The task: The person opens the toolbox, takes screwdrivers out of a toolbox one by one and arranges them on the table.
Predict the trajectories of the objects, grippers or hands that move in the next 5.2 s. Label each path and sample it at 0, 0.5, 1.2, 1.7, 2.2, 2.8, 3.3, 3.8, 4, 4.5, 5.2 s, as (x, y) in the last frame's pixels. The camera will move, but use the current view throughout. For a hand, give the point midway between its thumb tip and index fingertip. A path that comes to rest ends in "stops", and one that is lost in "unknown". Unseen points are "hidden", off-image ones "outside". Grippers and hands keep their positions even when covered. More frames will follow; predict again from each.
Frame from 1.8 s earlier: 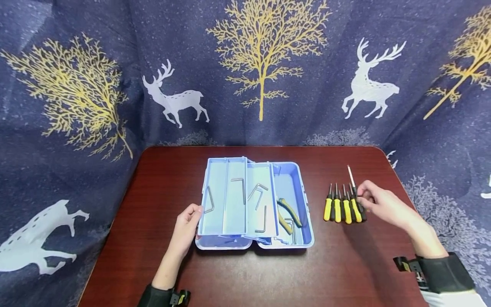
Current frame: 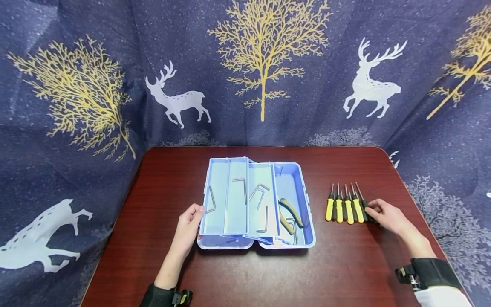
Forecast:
right hand: (368, 207) (370, 208) (370, 209) (370, 209) (371, 209) (371, 209) (371, 209) (369, 202) (355, 198) (315, 213) (310, 214)

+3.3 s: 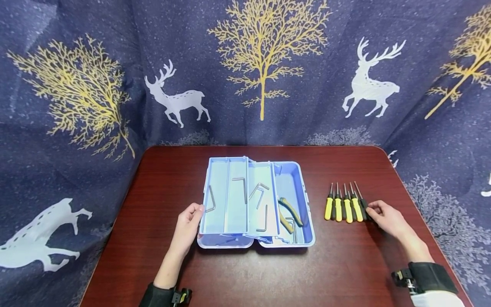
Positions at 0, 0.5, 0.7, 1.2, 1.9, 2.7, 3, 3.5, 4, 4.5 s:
white and blue toolbox with pink handle: (256, 203) (256, 203) (256, 203) (256, 203) (258, 204) (258, 201) (258, 199) (260, 196) (265, 195) (271, 195)
left hand: (202, 212) (201, 213) (200, 212) (198, 211) (200, 219) (201, 212) (205, 204) (221, 199) (234, 209) (244, 213)
right hand: (370, 208) (368, 201) (354, 197) (315, 212) (310, 213) (309, 213) (309, 213) (308, 212) (307, 208) (306, 208)

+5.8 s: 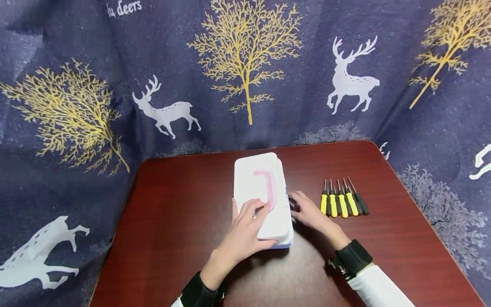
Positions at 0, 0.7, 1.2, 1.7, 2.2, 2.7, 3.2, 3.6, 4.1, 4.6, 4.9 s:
white and blue toolbox with pink handle: (262, 200) (263, 203) (264, 203) (264, 203) (264, 203) (263, 203) (262, 203) (260, 203) (253, 191) (255, 190) (257, 185)
left hand: (274, 224) (278, 228) (279, 228) (279, 228) (278, 227) (277, 228) (264, 225) (244, 226) (213, 206) (217, 202) (220, 190)
right hand: (287, 203) (291, 203) (294, 194) (287, 191) (288, 197) (285, 198) (287, 183) (271, 161) (284, 165) (291, 176) (294, 179)

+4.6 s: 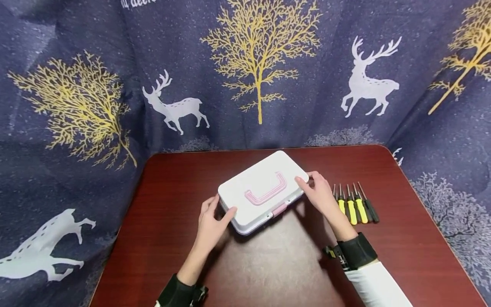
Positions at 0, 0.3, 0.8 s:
white and blue toolbox with pink handle: (263, 191) (266, 186) (266, 176)
left hand: (224, 202) (228, 189) (229, 171)

